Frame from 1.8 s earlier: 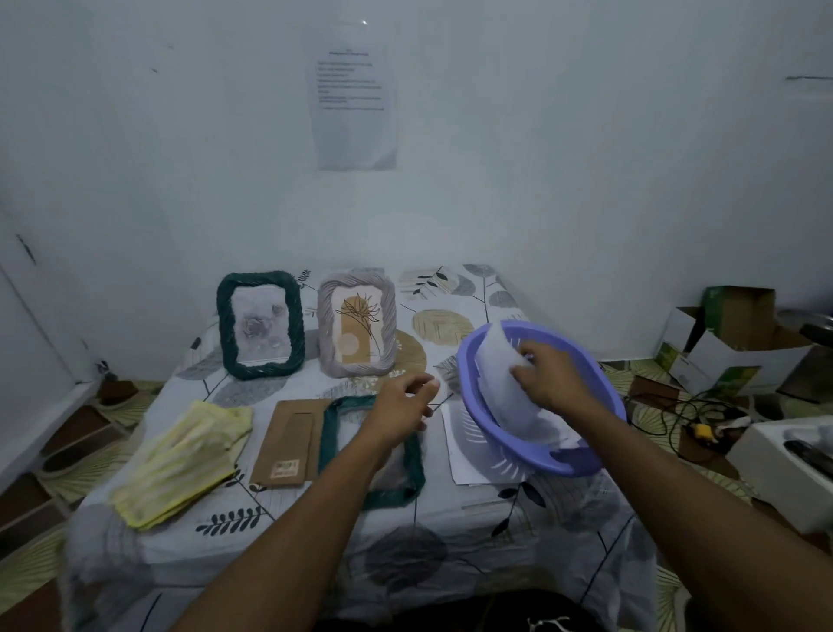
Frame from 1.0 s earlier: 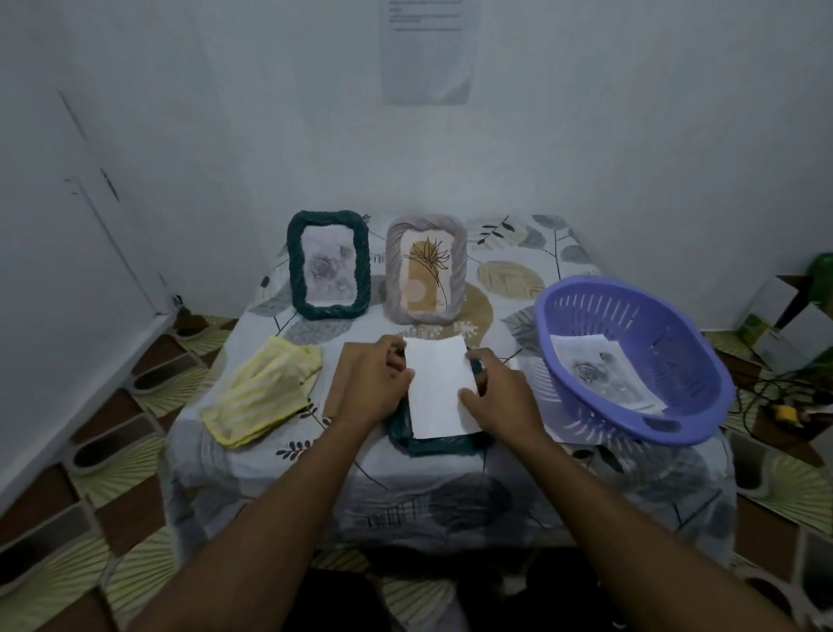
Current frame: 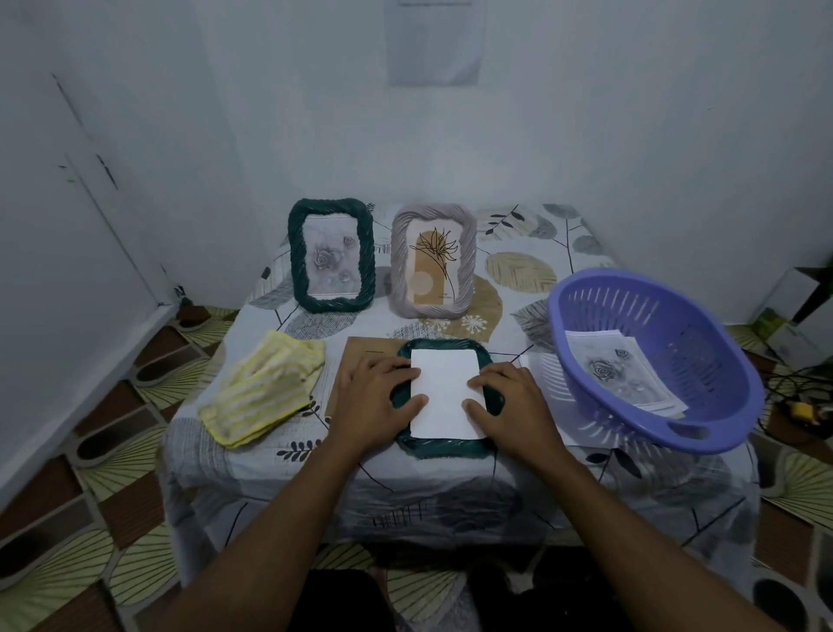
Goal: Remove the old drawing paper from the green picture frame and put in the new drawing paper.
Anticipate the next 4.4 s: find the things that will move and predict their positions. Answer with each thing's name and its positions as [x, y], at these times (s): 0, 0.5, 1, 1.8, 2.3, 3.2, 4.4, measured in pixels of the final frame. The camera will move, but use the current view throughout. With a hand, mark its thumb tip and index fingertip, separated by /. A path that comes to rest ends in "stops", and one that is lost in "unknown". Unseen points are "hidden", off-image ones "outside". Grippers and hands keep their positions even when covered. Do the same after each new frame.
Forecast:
cat drawing paper: [446, 394] [451, 384] [452, 382] [452, 422] [452, 422] [452, 422] hidden
brown cardboard frame backing: [361, 369] [361, 369] [361, 369] [362, 380] [357, 372] [457, 387] [453, 399]
left hand: [426, 394]/[418, 370] [421, 352]/[417, 333] [421, 357]/[415, 342] [378, 372]/[344, 356] [378, 377]/[334, 366] [427, 378]/[420, 366] [426, 389]/[422, 383]
right hand: [465, 400]/[470, 383] [471, 358]/[471, 339] [468, 359]/[471, 338] [461, 366]/[458, 344] [509, 395]/[489, 383] [488, 371]/[487, 353] [481, 392]/[479, 393]

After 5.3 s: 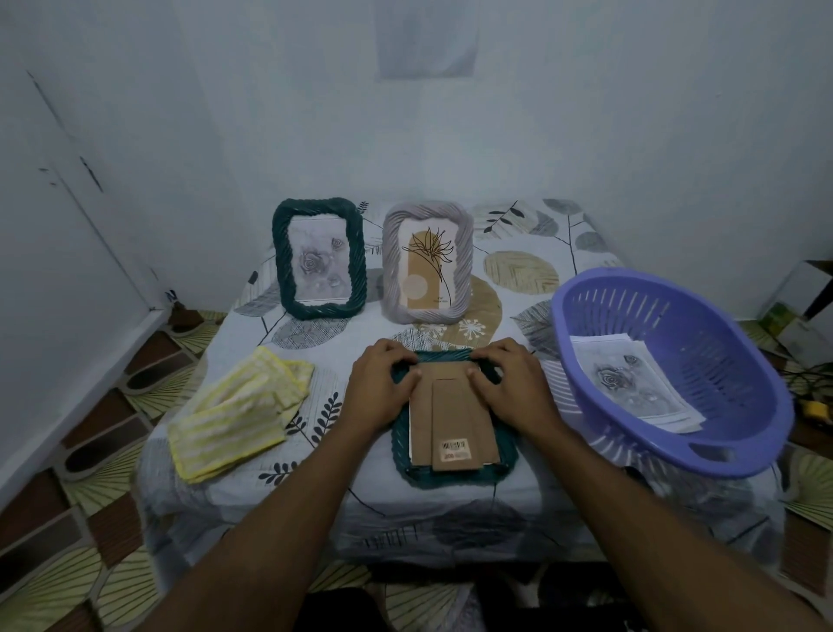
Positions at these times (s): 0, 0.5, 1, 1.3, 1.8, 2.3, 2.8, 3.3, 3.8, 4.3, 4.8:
green picture frame: [452, 417] [452, 417] [452, 417] [452, 417] [452, 417] [452, 417] [452, 417] [452, 417] [452, 417] [443, 415] [414, 391]
brown cardboard frame backing: [450, 414] [450, 415] [449, 418] [451, 418] [450, 418] [448, 419] [450, 418] [450, 419] [446, 420] [441, 415] [417, 383]
left hand: [418, 368]/[417, 357] [417, 368]/[415, 354] [419, 474]/[423, 436] [418, 471]/[422, 436] [422, 463]/[422, 439] [425, 472]/[414, 445] [418, 458]/[405, 451] [421, 473]/[406, 448] [403, 437]/[408, 425] [395, 403]/[396, 407] [457, 376]/[428, 377]
right hand: [472, 366]/[473, 351] [470, 368]/[472, 351] [493, 463]/[485, 435] [494, 466]/[487, 433] [492, 470]/[487, 434] [486, 457]/[487, 437] [488, 458]/[489, 437] [488, 460]/[489, 436] [485, 457]/[484, 436] [493, 418]/[491, 390] [484, 371]/[475, 343]

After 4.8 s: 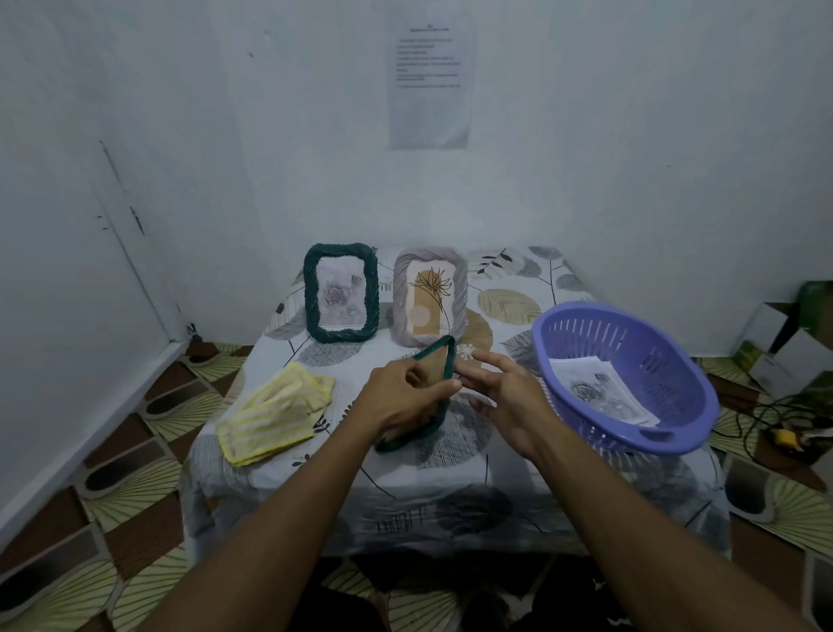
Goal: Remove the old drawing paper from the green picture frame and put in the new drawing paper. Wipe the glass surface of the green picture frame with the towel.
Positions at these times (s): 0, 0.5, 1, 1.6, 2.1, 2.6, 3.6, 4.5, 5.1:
cat drawing paper: hidden [425, 375] [425, 391] [444, 392] [453, 394] [456, 389] [458, 342] [464, 362] [453, 397]
green picture frame: [422, 392] [425, 376] [425, 393] [444, 396] [443, 393] [447, 391] [456, 361] [460, 373] [448, 394]
yellow striped towel: [276, 413] [276, 413] [285, 407] [329, 418] [363, 402] [366, 416] [385, 405] [386, 425] [378, 417]
left hand: [456, 377]/[433, 382] [381, 362]/[393, 364] [307, 409]/[294, 383] [339, 356]/[333, 363] [438, 397]/[444, 374] [431, 406]/[442, 379] [453, 420]/[478, 396] [436, 409]/[459, 395] [436, 387]/[455, 364]
right hand: [477, 377]/[470, 356] [461, 376]/[460, 366] [460, 387]/[456, 369] [475, 379]/[468, 364] [474, 374]/[461, 367] [478, 375]/[466, 367] [492, 351]/[481, 340] [494, 361]/[482, 352] [480, 378]/[466, 369]

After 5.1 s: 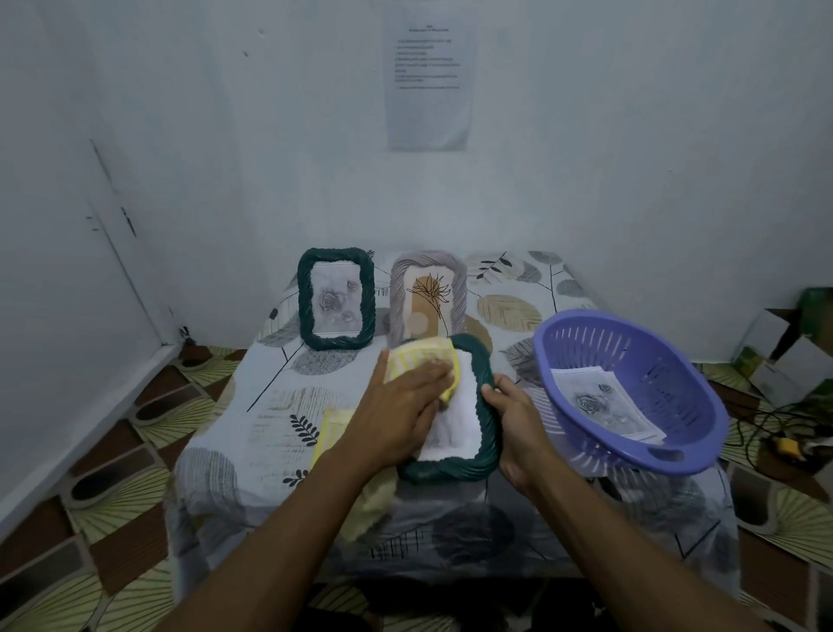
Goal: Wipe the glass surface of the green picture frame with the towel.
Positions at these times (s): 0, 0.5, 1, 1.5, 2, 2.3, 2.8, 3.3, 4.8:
cat drawing paper: [452, 409] [449, 372] [462, 379] [454, 384] [437, 377] [447, 354] [539, 231] [533, 258] [522, 284]
green picture frame: [446, 407] [448, 376] [459, 384] [453, 388] [433, 378] [445, 353] [545, 222] [537, 251] [523, 270]
yellow striped towel: [374, 430] [371, 443] [376, 442] [344, 450] [283, 414] [283, 414] [283, 414] [283, 414] hidden
left hand: [434, 400]/[454, 375] [413, 429]/[439, 413] [427, 434]/[452, 413] [316, 388]/[321, 381] [371, 370]/[376, 372] [409, 343]/[420, 359] [482, 242]/[484, 248] [496, 263]/[502, 271] [471, 278]/[439, 243]
right hand: [480, 389]/[465, 380] [487, 366]/[475, 355] [499, 371]/[485, 362] [496, 375]/[483, 364] [486, 369]/[472, 358] [494, 354]/[480, 344] [560, 256]/[556, 247] [548, 273]/[540, 273] [502, 266]/[516, 247]

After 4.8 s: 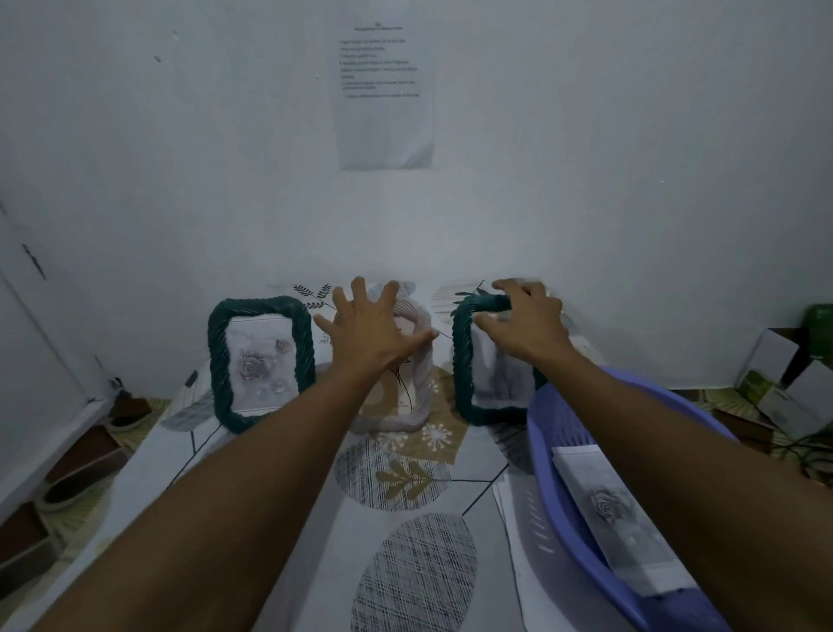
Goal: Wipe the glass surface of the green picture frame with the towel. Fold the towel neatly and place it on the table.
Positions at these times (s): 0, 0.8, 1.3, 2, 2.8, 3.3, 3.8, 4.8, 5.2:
yellow striped towel: hidden hidden [172, 591] outside [312, 563] [337, 510] [373, 561] [334, 522] [326, 565]
left hand: [437, 332]/[395, 285] [423, 337]/[386, 278] [264, 539]/[252, 496] [303, 525]/[354, 539] [240, 446]/[232, 443] [222, 445]/[214, 438] [323, 431]/[334, 420] [150, 436]/[135, 461] [291, 495]/[284, 500]
right hand: [477, 314]/[494, 286] [481, 302]/[491, 279] [390, 562]/[387, 539] [367, 551]/[368, 510] [440, 436]/[451, 459] [453, 363]/[454, 382] [335, 438]/[356, 395] [426, 429]/[430, 419] [379, 473]/[326, 467]

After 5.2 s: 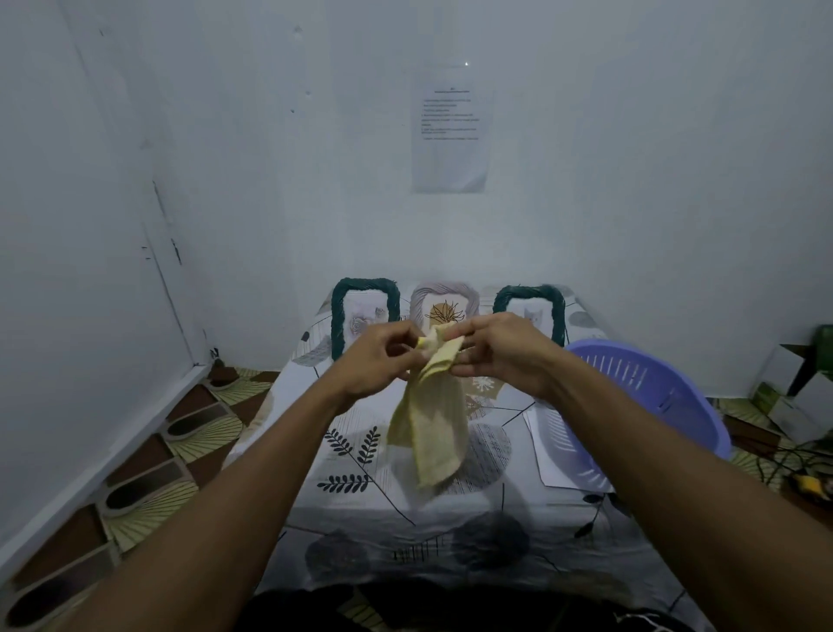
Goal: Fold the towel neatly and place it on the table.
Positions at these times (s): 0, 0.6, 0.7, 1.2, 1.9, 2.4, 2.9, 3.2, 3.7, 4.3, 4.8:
yellow striped towel: [433, 408] [430, 417] [434, 420] [436, 399] [447, 434] [441, 382] [438, 357] [439, 420] stops
left hand: [430, 354]/[426, 356] [426, 349]/[427, 349] [438, 354]/[433, 353] [389, 354]/[393, 352] [427, 368]/[433, 359] [404, 353]/[403, 347] [391, 305]/[396, 302] [400, 427]/[404, 425] [422, 402]/[413, 391] [409, 416]/[415, 407] [422, 399]/[418, 392]
right hand: [471, 350]/[445, 344] [433, 349]/[457, 371] [437, 348]/[453, 368] [468, 367]/[478, 363] [460, 387]/[469, 385] [473, 363]/[475, 353] [479, 308]/[473, 300] [480, 428]/[479, 428] [468, 421]/[462, 413] [465, 408]/[475, 385] [471, 414]/[476, 394]

